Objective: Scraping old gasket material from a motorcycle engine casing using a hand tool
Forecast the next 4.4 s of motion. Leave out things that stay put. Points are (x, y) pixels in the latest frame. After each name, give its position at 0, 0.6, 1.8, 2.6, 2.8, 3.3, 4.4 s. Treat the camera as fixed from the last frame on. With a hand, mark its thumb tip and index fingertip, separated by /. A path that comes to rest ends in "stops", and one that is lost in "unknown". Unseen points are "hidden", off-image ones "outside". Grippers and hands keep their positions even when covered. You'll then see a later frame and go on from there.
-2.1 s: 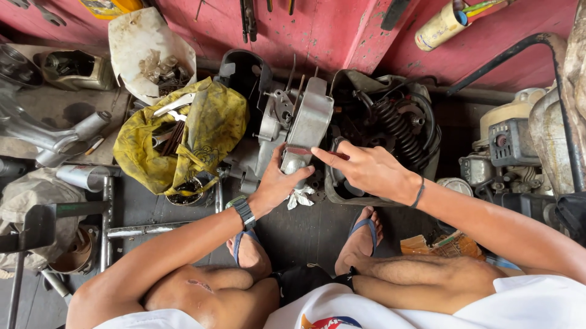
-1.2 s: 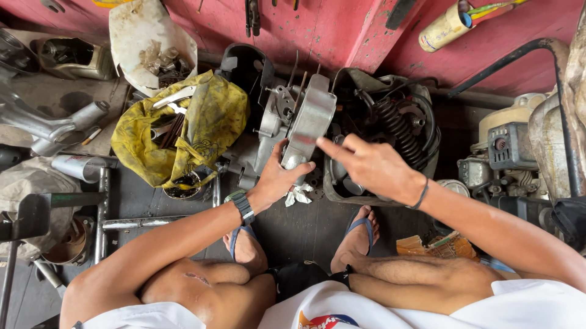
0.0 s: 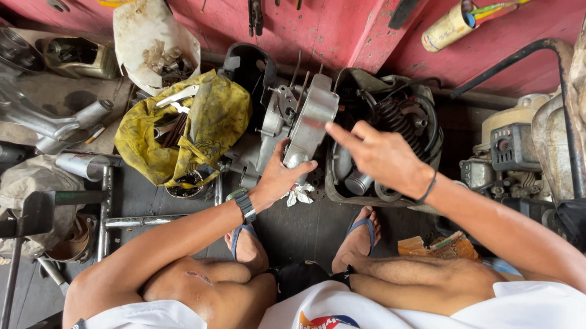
reddish flat scraper tool: (317, 124) (321, 115) (311, 136) (316, 132) (318, 118) (305, 142) (310, 136)

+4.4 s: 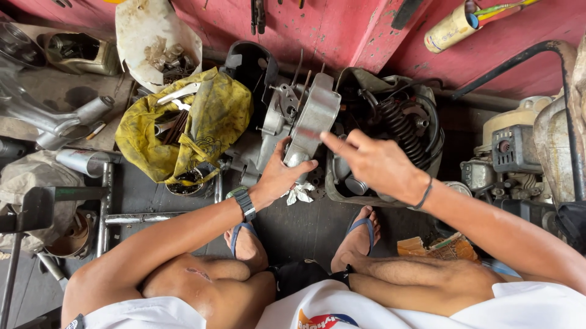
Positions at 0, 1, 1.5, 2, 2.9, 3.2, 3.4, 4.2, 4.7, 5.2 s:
reddish flat scraper tool: (311, 134) (306, 143) (315, 124) (309, 135) (305, 144) (305, 143) (315, 129) (313, 130) (307, 143) (317, 119)

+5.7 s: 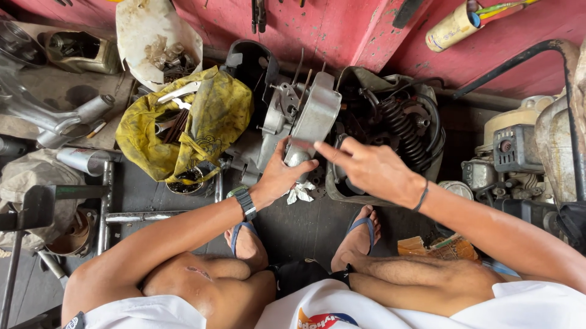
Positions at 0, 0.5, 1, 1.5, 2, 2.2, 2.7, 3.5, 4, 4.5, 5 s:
reddish flat scraper tool: (305, 143) (317, 125) (319, 126) (313, 137) (323, 121) (312, 144) (330, 114) (311, 147) (324, 121) (312, 145) (313, 144)
right hand: (351, 156)/(318, 138) (353, 147)/(325, 130) (357, 147)/(327, 127) (355, 153)/(326, 136) (363, 145)/(333, 124) (356, 157)/(323, 139) (367, 140)/(338, 121) (356, 157)/(324, 140) (359, 147)/(331, 128) (355, 156)/(326, 140) (354, 162)/(324, 146)

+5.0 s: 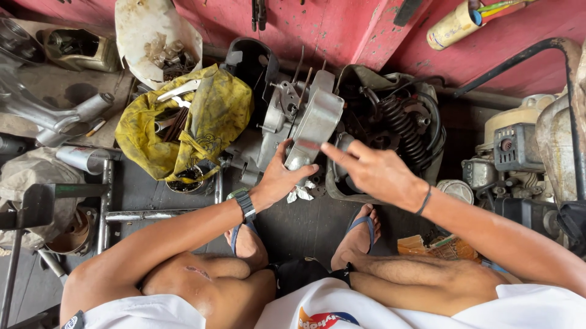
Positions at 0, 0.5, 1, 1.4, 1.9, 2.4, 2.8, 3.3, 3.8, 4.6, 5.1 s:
reddish flat scraper tool: (312, 145) (321, 131) (314, 144) (314, 147) (318, 133) (318, 128) (318, 131) (314, 138) (310, 144) (316, 130) (303, 151)
right hand: (353, 163)/(323, 147) (357, 152)/(331, 133) (352, 159)/(326, 142) (355, 159)/(327, 141) (356, 153)/(327, 134) (350, 161)/(320, 146) (353, 158)/(325, 141) (347, 167)/(319, 150) (348, 160)/(320, 144) (353, 152)/(326, 134) (348, 163)/(316, 146)

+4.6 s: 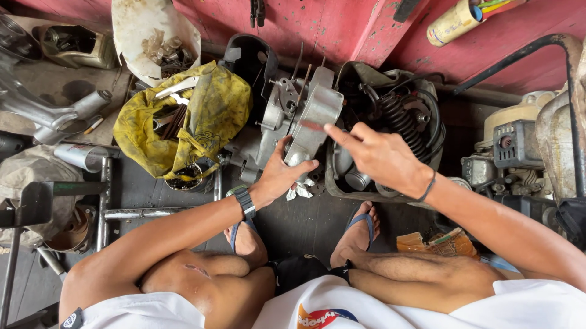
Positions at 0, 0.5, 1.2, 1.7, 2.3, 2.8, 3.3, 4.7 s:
reddish flat scraper tool: (315, 126) (303, 148) (308, 136) (306, 141) (310, 137) (319, 120) (306, 147) (320, 124)
right hand: (353, 149)/(325, 130) (348, 159)/(316, 142) (352, 153)/(322, 134) (346, 160)/(317, 144) (349, 155)/(321, 136) (356, 143)/(328, 124) (349, 159)/(320, 143) (352, 157)/(321, 139)

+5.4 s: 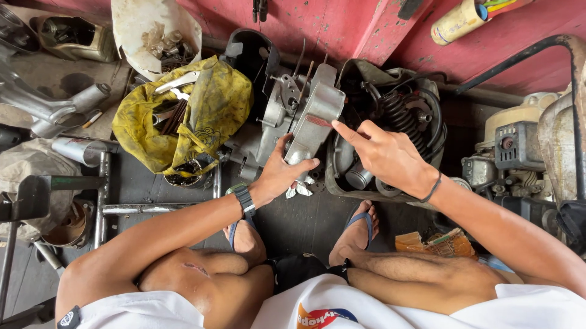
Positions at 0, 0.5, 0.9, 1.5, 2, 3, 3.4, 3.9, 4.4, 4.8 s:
reddish flat scraper tool: (320, 122) (303, 146) (315, 122) (312, 132) (307, 138) (301, 146) (313, 129) (306, 140) (318, 116) (312, 127)
right hand: (359, 146)/(329, 126) (348, 158)/(317, 139) (353, 146)/(325, 126) (349, 160)/(319, 142) (349, 156)/(318, 136) (346, 158)/(316, 140) (353, 149)/(325, 129) (348, 156)/(318, 139) (356, 141)/(327, 122) (350, 149)/(321, 130)

